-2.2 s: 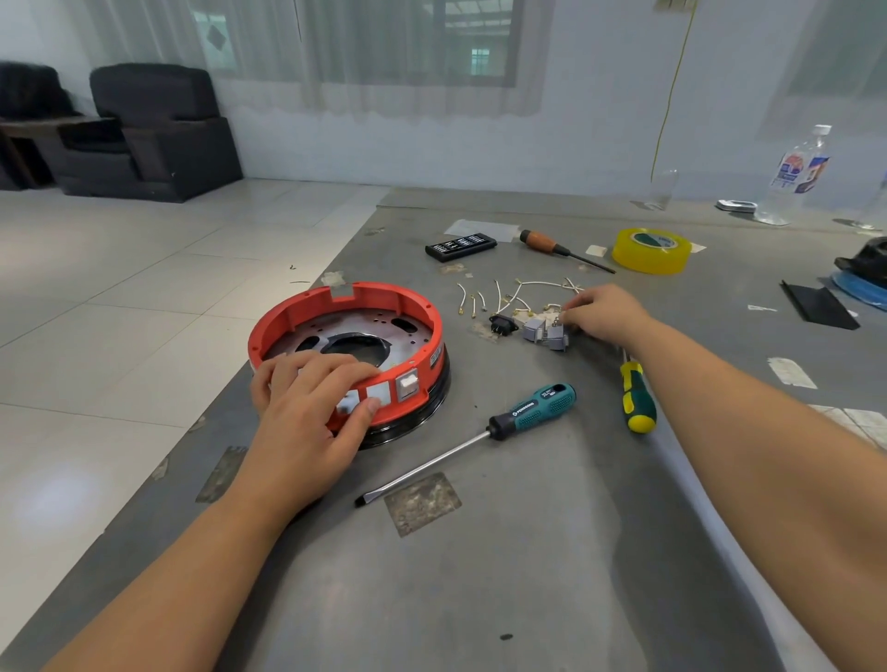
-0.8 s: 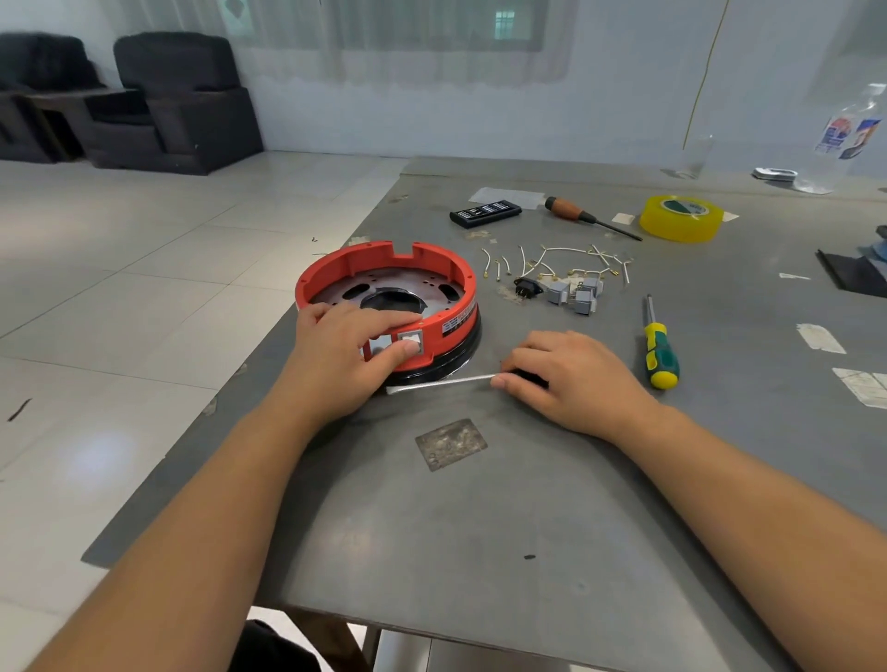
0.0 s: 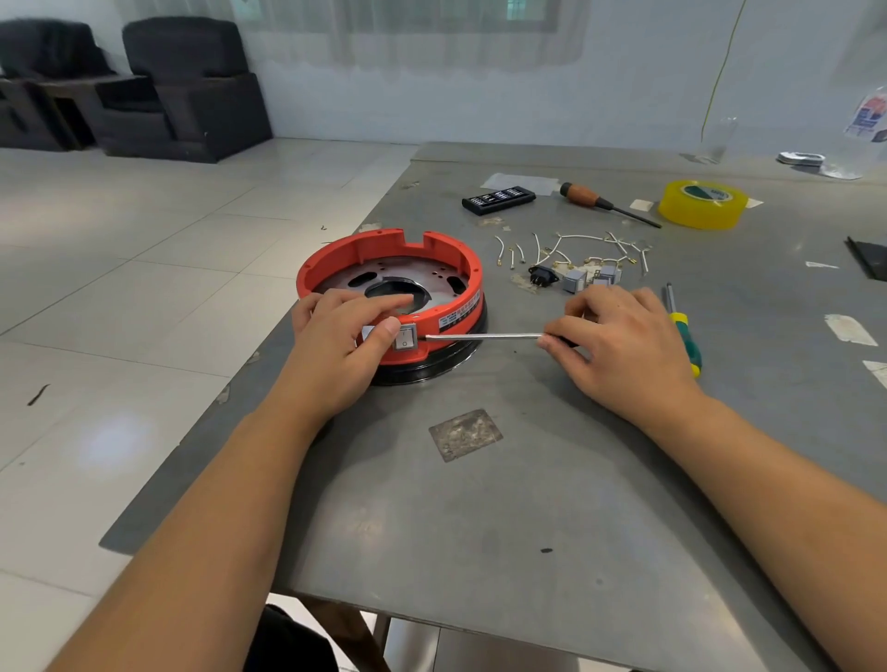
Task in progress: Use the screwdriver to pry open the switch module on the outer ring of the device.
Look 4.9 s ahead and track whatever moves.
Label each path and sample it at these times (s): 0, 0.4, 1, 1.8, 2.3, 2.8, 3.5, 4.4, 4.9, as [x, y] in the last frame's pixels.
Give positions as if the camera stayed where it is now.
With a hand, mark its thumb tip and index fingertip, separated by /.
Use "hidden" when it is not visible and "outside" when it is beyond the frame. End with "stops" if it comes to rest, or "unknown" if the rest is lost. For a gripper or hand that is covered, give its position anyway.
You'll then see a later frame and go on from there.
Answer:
teal-handled flathead screwdriver: [543, 337] [529, 344] [536, 360] [501, 310] [502, 311] [509, 330] [497, 297] [536, 350] [547, 336]
right hand: [546, 333]/[557, 332] [533, 345]/[545, 343] [537, 361]/[549, 363] [500, 310]/[537, 301] [500, 311]/[538, 304] [511, 331]/[553, 331] [493, 296]/[535, 277] [511, 354]/[555, 354] [522, 338]/[566, 347]

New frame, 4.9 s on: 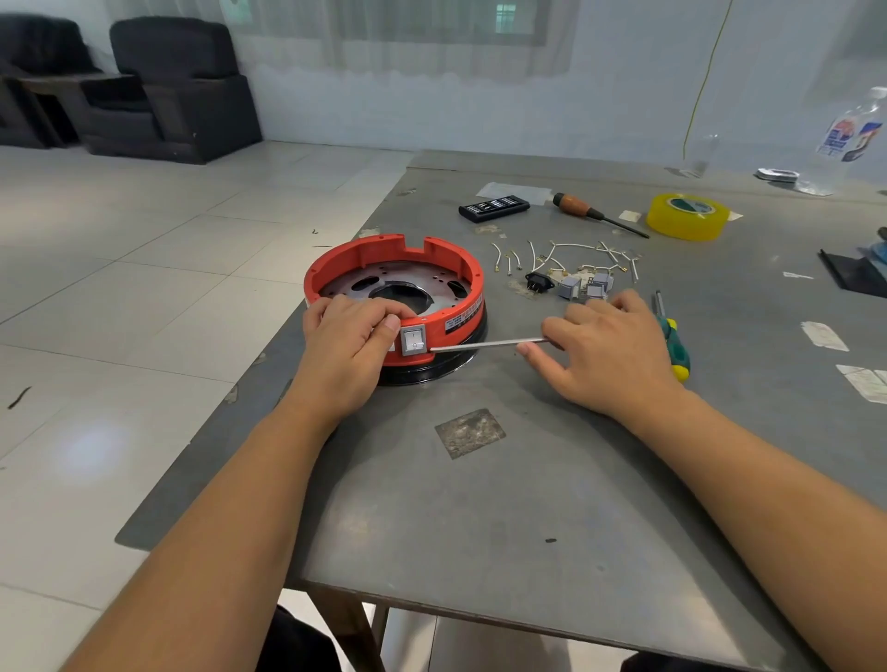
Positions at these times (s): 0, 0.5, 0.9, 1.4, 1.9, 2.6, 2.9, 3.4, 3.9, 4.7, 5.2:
round red and black device base: [396, 305] [396, 305] [396, 305] [393, 301] [393, 301] [393, 302] [395, 303] [409, 299] [413, 298] [414, 302] [432, 307]
teal-handled flathead screwdriver: [543, 339] [496, 392] [494, 398] [501, 400] [501, 400] [501, 400] [501, 400] [501, 400] [501, 400] [559, 360] [720, 316]
small grey switch module: [413, 339] [413, 339] [413, 339] [413, 341] [411, 340] [440, 335] [505, 296] [630, 278] [617, 289] stops
left hand: [384, 312]/[410, 311] [385, 311]/[412, 309] [385, 318]/[414, 311] [387, 319]/[410, 316] [385, 318]/[407, 319] [392, 324]/[407, 314] [399, 328]/[409, 320] [427, 344]/[419, 324] [439, 369]/[428, 323] [437, 367]/[426, 316] [454, 376]/[443, 330]
right hand: [523, 340]/[565, 349] [483, 398]/[511, 389] [465, 384]/[474, 362] [407, 357]/[411, 324] [405, 354]/[411, 326] [442, 345]/[431, 326] [497, 301]/[502, 288] [624, 282]/[628, 271] [607, 298]/[618, 282] [584, 363]/[575, 339] [732, 320]/[738, 350]

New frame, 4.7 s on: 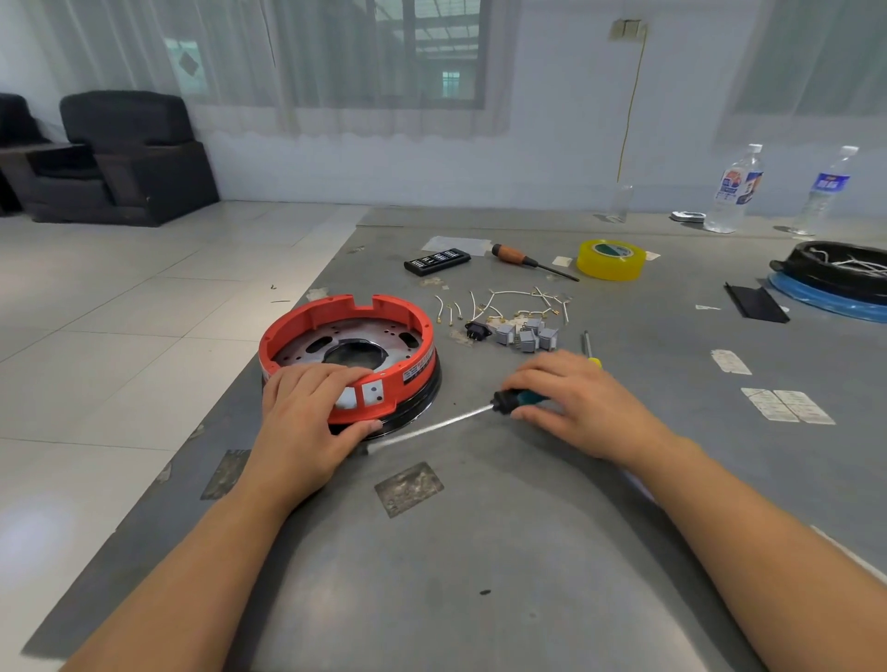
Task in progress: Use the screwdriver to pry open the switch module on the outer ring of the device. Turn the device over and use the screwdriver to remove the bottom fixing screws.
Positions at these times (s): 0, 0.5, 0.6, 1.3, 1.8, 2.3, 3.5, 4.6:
round red and black device base: [351, 363] [367, 367] [374, 369] [395, 343] [391, 309] [390, 369] [396, 295] [363, 301]
teal-handled flathead screwdriver: [498, 405] [637, 352] [639, 362] [632, 372] stops
left hand: [376, 425]/[364, 375] [391, 433]/[380, 388] [398, 435]/[386, 391] [402, 426]/[376, 387] [402, 418]/[378, 369] [282, 351]/[298, 326] [345, 366]/[306, 353] [354, 386]/[338, 366]
right hand: [514, 408]/[506, 386] [646, 355]/[656, 382] [648, 364]/[658, 386] [517, 338]/[514, 347] [416, 338]/[415, 307] [423, 410]/[407, 385] [454, 368]/[453, 349] [571, 384]/[579, 378]

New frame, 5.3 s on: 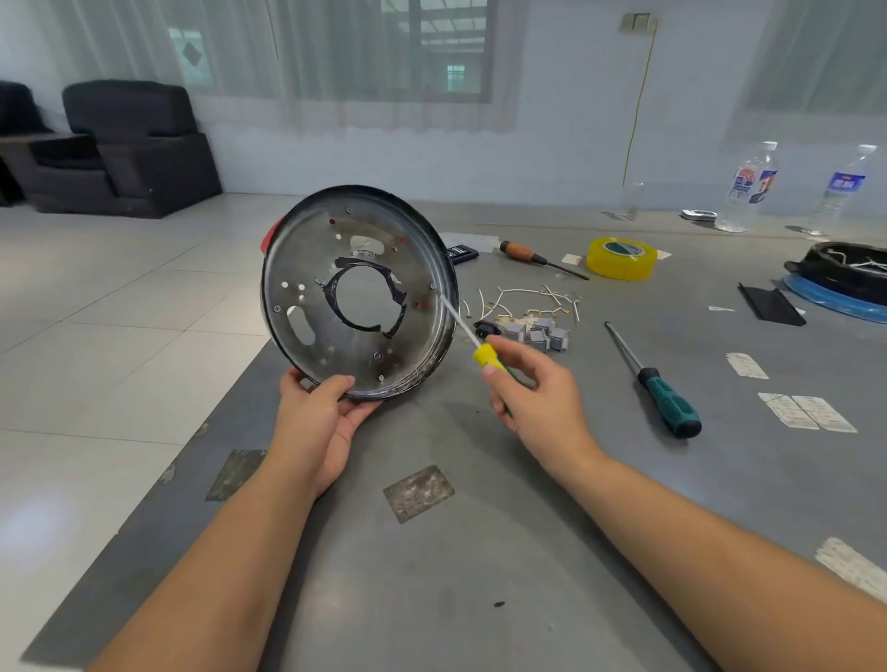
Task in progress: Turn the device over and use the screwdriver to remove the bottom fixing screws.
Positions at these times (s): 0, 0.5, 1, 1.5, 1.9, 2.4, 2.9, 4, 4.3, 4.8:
round red and black device base: [359, 292] [344, 289] [339, 286] [346, 290] [357, 290] [358, 295] [356, 294] [342, 293] [347, 294] [350, 293]
yellow and green screwdriver: [489, 359] [446, 403] [443, 407] [432, 416] [437, 415] [436, 414] [446, 416] [449, 389] [451, 395] [458, 385]
left hand: [351, 383]/[328, 359] [328, 370]/[319, 355] [326, 371]/[318, 357] [338, 375]/[315, 353] stops
right hand: [489, 366]/[488, 340] [453, 417]/[446, 401] [452, 417]/[445, 401] [450, 422]/[430, 386] [462, 399]/[454, 381] [463, 407]/[461, 404] [479, 378]/[473, 392] [475, 388]/[483, 365] [492, 357]/[498, 359] [492, 367]/[493, 338]

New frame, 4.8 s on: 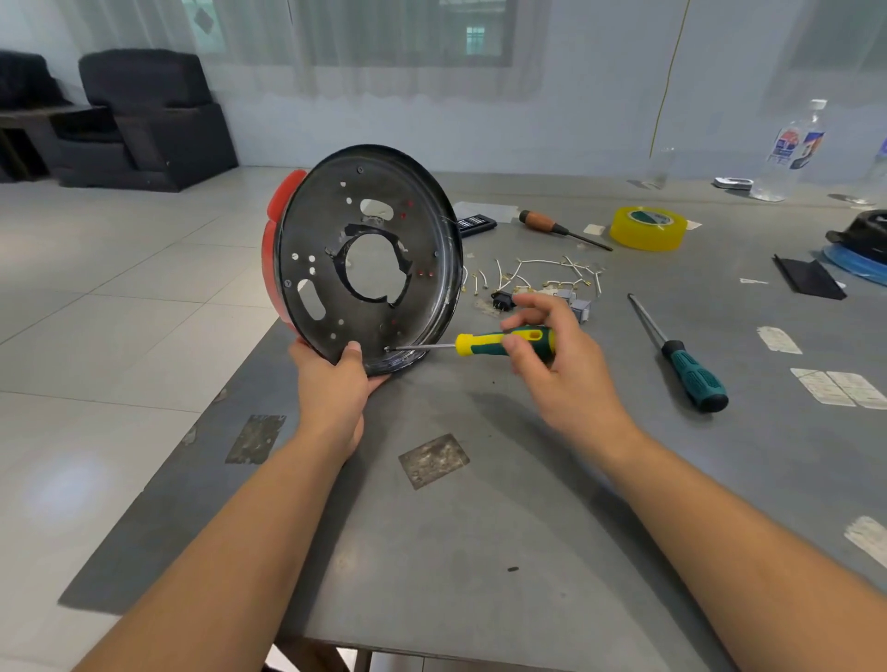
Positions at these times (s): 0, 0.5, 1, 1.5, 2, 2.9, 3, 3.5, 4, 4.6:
yellow and green screwdriver: [477, 344] [475, 347] [480, 346] [480, 364] [495, 360] [473, 391] [481, 386] stops
small silver screw: [388, 348] [388, 349] [390, 349] [389, 349] [391, 349] [391, 349] [391, 349] [392, 346] [397, 350] [417, 344]
right hand: [510, 336]/[511, 306] [508, 352]/[513, 323] [509, 334]/[513, 325] [497, 360]/[499, 362] [506, 376]/[503, 352] [469, 363]/[471, 352] [433, 355]/[438, 352] [390, 337]/[406, 352] [408, 348]/[399, 344] [419, 342]/[425, 344]

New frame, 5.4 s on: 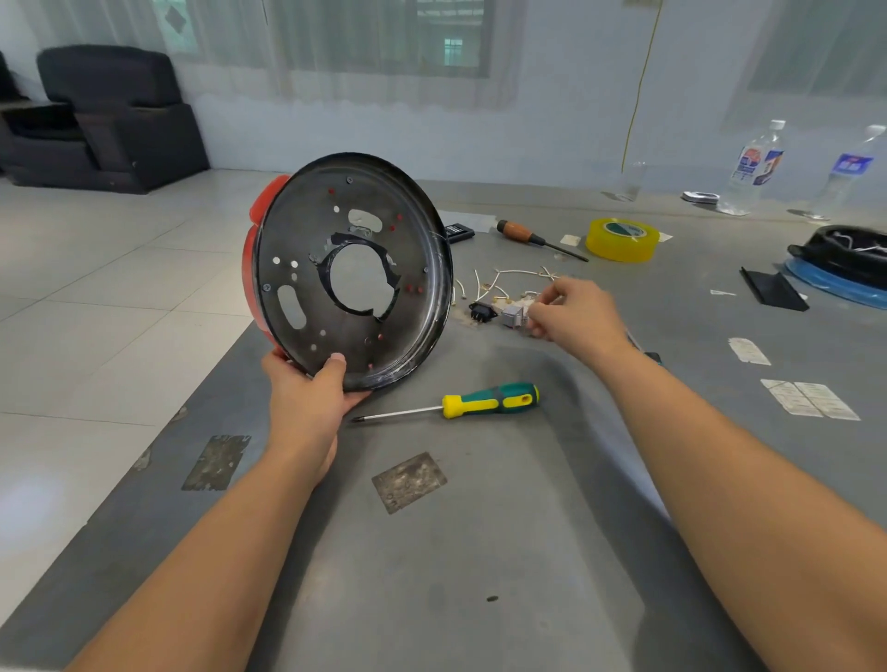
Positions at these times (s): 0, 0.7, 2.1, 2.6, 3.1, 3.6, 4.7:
round red and black device base: [349, 272] [351, 271] [344, 251] [361, 290] [333, 276] [345, 273] [323, 262]
yellow and green screwdriver: [463, 405] [463, 405] [459, 319] [486, 308] [465, 321] [467, 318] [435, 384]
small silver screw: [483, 345] [550, 336] stops
left hand: [335, 353]/[307, 343] [336, 352]/[307, 341] [359, 335]/[353, 326] [283, 312]/[301, 320] [314, 346]/[301, 330] [335, 358]/[304, 325] [329, 367]/[298, 320]
right hand: [538, 314]/[535, 313] [558, 331]/[554, 333] [398, 332]/[419, 326] [450, 327]/[457, 318] [408, 337]/[434, 333] [432, 318]/[450, 332] [435, 390]/[430, 368]

